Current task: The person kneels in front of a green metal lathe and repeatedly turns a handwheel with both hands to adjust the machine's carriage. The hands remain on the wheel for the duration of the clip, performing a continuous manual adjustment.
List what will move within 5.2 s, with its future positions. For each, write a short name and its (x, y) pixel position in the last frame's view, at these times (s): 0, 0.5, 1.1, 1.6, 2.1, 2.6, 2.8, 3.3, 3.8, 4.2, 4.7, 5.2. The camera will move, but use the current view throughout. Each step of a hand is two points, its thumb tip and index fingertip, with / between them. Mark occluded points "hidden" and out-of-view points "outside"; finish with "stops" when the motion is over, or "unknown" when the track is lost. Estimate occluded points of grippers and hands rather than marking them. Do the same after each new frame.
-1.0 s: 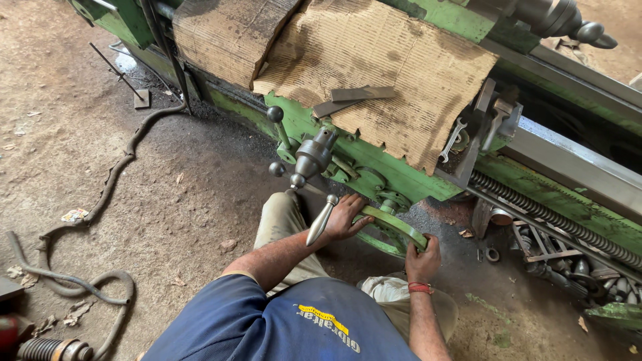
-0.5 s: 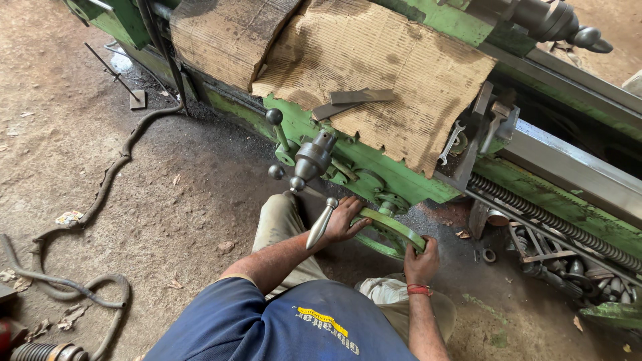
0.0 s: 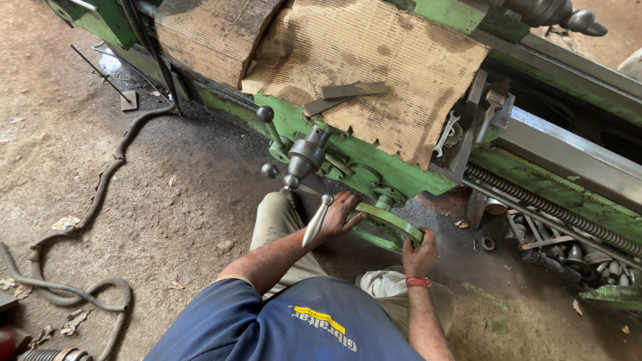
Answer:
left hand: (364, 216)/(358, 202) (363, 216)/(356, 203) (363, 215)/(356, 203) (361, 214)/(354, 202) (359, 213)/(352, 203) (355, 212)/(352, 200) (356, 212)/(352, 200) (351, 212)/(348, 200) stops

